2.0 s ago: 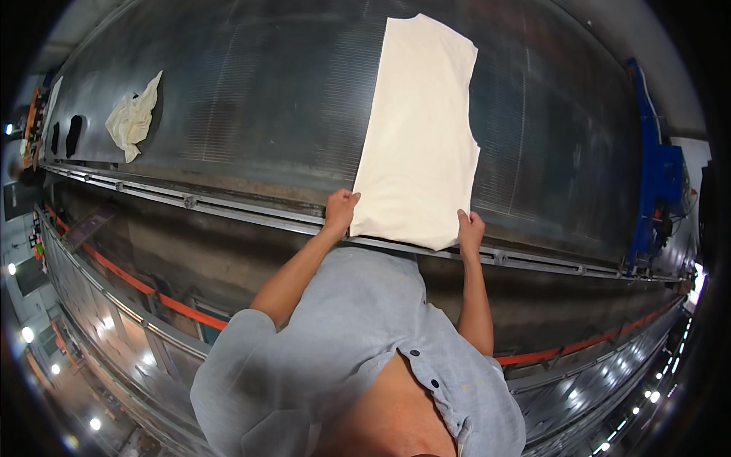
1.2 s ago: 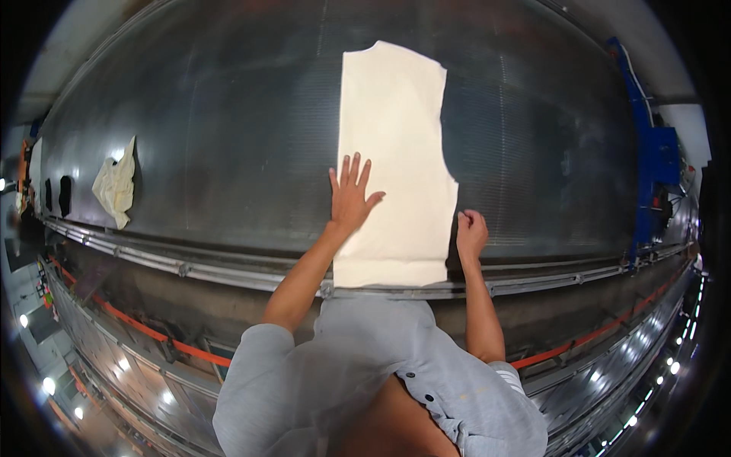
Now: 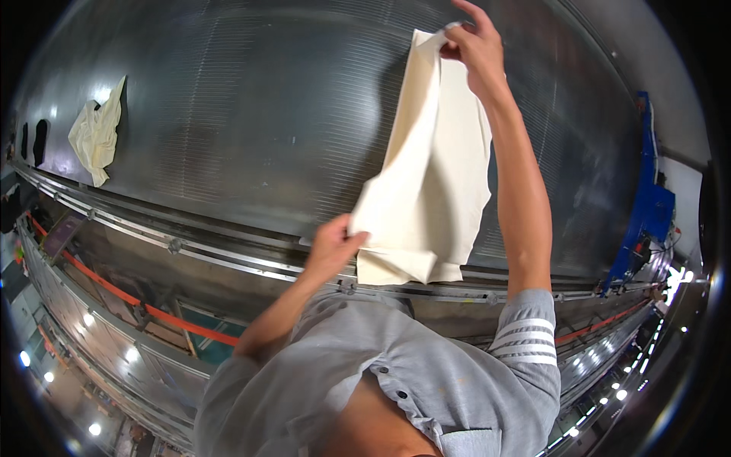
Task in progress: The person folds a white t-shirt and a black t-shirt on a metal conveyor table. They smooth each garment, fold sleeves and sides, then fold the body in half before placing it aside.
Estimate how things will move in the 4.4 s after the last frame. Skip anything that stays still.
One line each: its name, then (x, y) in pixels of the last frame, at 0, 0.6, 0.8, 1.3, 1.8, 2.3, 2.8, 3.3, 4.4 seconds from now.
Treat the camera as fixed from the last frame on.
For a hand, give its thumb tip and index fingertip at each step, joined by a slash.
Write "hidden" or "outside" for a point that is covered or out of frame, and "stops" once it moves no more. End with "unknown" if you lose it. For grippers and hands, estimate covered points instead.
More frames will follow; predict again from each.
white t-shirt panel: (425, 166) (361, 146) (368, 136) (384, 122) (395, 113) (388, 108) (389, 106) (386, 101) (393, 115)
left hand: (367, 232)/(369, 224) (250, 189)/(253, 188) (255, 174)/(253, 167) (352, 48)/(354, 24) (351, 54)/(359, 47) (357, 14)/(357, 15) (353, 16)/(353, 12) (337, 5)/(333, 6) (461, 83)/(449, 40)
right hand: (449, 34)/(454, 4) (309, 20)/(307, 18) (294, 31)/(293, 27) (464, 44)/(466, 40) (480, 76)/(479, 72) (469, 46)/(470, 48) (468, 45)/(471, 50) (478, 55)/(478, 54) (495, 82)/(496, 84)

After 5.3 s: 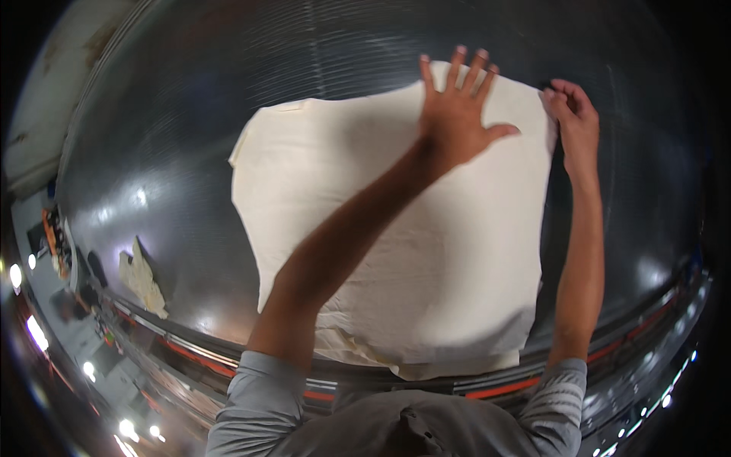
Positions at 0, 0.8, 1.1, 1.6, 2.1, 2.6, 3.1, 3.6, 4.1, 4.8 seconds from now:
white t-shirt panel: (400, 228) (396, 225) (402, 219) (419, 237) (422, 240) (426, 242) (422, 238) (401, 252) (398, 253) (390, 248)
left hand: (508, 134)/(488, 70) (449, 223)/(437, 153) (503, 228)/(513, 162) (459, 261)/(468, 197) (459, 295)/(476, 242) (465, 314)/(489, 265) (492, 321)/(514, 292) (298, 308)/(297, 315) (303, 314)/(307, 318) (252, 189)/(241, 185)
right hand: (550, 97)/(550, 91) (540, 223)/(541, 220) (536, 208)/(545, 189) (520, 297)/(526, 298) (518, 312)/(521, 304) (526, 311)/(527, 302) (512, 330)/(518, 319) (530, 326)/(538, 320) (420, 335)/(433, 329) (380, 279)/(385, 250)

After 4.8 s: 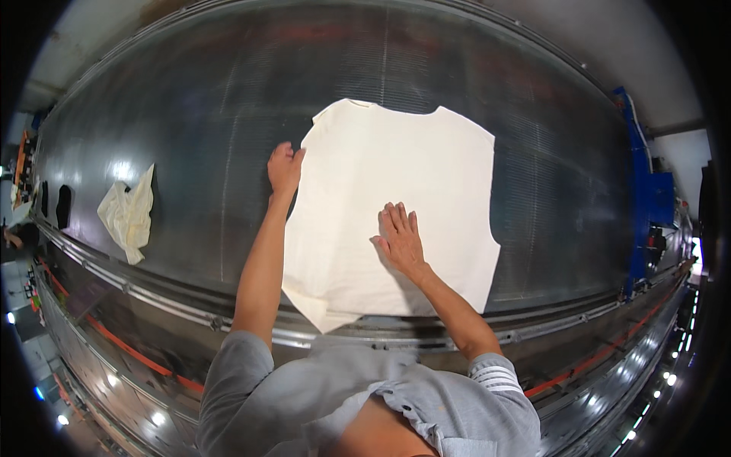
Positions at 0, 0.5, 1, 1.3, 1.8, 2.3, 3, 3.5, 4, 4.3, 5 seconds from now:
white t-shirt panel: (391, 211) (384, 202) (382, 202) (384, 206) (389, 208) (385, 208) (379, 215) (383, 220) (385, 216) (362, 212) (344, 205)
left hand: (302, 150)/(292, 146) (323, 120)/(322, 115) (298, 114)/(294, 117) (282, 226)/(272, 226) (293, 240)/(288, 242) (267, 267)/(261, 270) (276, 289)/(277, 291) (311, 316)/(306, 306) (302, 286)/(291, 285) (305, 275)/(299, 273) (335, 279)/(334, 277)
right hand: (378, 237)/(386, 213) (356, 146)/(358, 119) (323, 147)/(321, 118) (321, 146)/(328, 118) (358, 159)/(369, 130) (290, 242)/(288, 210) (309, 246)/(308, 216) (366, 204)/(369, 176) (357, 235)/(356, 211) (359, 214)/(362, 190) (342, 218)/(337, 196)

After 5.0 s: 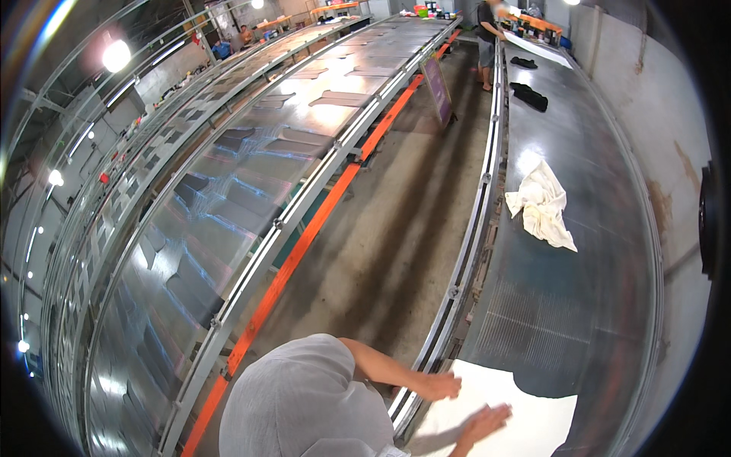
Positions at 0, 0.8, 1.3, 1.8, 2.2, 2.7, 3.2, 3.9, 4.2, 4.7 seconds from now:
white t-shirt panel: (503, 417) (502, 417) (506, 415) (495, 419) (495, 422) (496, 432) (492, 443) (477, 449) (476, 449) (472, 452)
left hand: (446, 398)/(447, 398) (425, 419)/(427, 418) (438, 422)/(449, 417) (422, 414)/(445, 404) (426, 414)/(445, 402) (420, 445)/(423, 444) (419, 437)/(422, 438) (405, 426)/(405, 429) (418, 431)/(426, 429) (397, 446)/(426, 445)
right hand: (487, 409)/(505, 407) (478, 436)/(495, 439) (416, 422)/(435, 414) (453, 453)/outside (419, 440)/(442, 443) (406, 453)/outside (401, 456)/(407, 456) outside (424, 441)/(449, 441) outside

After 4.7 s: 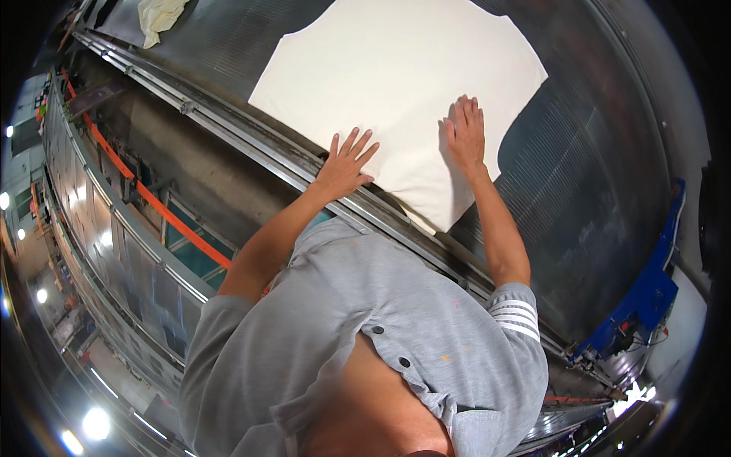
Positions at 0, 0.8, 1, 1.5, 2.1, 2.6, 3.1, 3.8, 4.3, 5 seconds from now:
white t-shirt panel: (402, 91) (398, 94) (400, 93) (396, 97) (400, 89) (397, 96) (401, 92) (396, 53) stops
left hand: (372, 179)/(377, 144) (349, 221)/(344, 211) (350, 187)/(347, 182) (361, 186)/(361, 180) (408, 159)/(418, 138) (393, 229)/(421, 207) (424, 250)/(454, 234) (378, 204)/(382, 191) (308, 187)/(308, 178) (224, 191)/(223, 182)
right hand: (441, 126)/(448, 111) (423, 221)/(426, 215) (427, 151)/(440, 133) (438, 189)/(444, 188) (430, 228)/(435, 228) (466, 233)/(465, 236) (495, 250)/(490, 252) (415, 136)/(431, 117) (418, 144)/(424, 119) (333, 83)/(347, 74)

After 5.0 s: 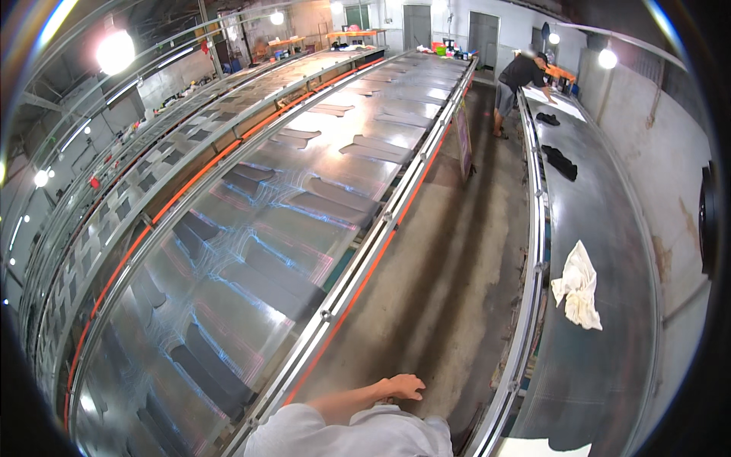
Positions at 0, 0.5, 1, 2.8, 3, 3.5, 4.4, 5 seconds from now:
crumpled cream t-shirt panel: (578, 286) (578, 286) (578, 286) (560, 299) (566, 299) (563, 302) (563, 279) (558, 272)
left hand: (421, 402)/(424, 391) (436, 366)/(436, 357) (476, 310)/(474, 304) (555, 306)/(556, 313) (566, 303)/(571, 312) (557, 285)/(560, 290) (549, 234)/(553, 237) (526, 222)/(550, 236)
right hand: outside (559, 372)/(563, 379) (545, 294)/(549, 295) (556, 324)/(547, 324) (568, 308)/(561, 308) (556, 310)/(559, 308) (582, 282)/(580, 283) (564, 249)/(561, 250)

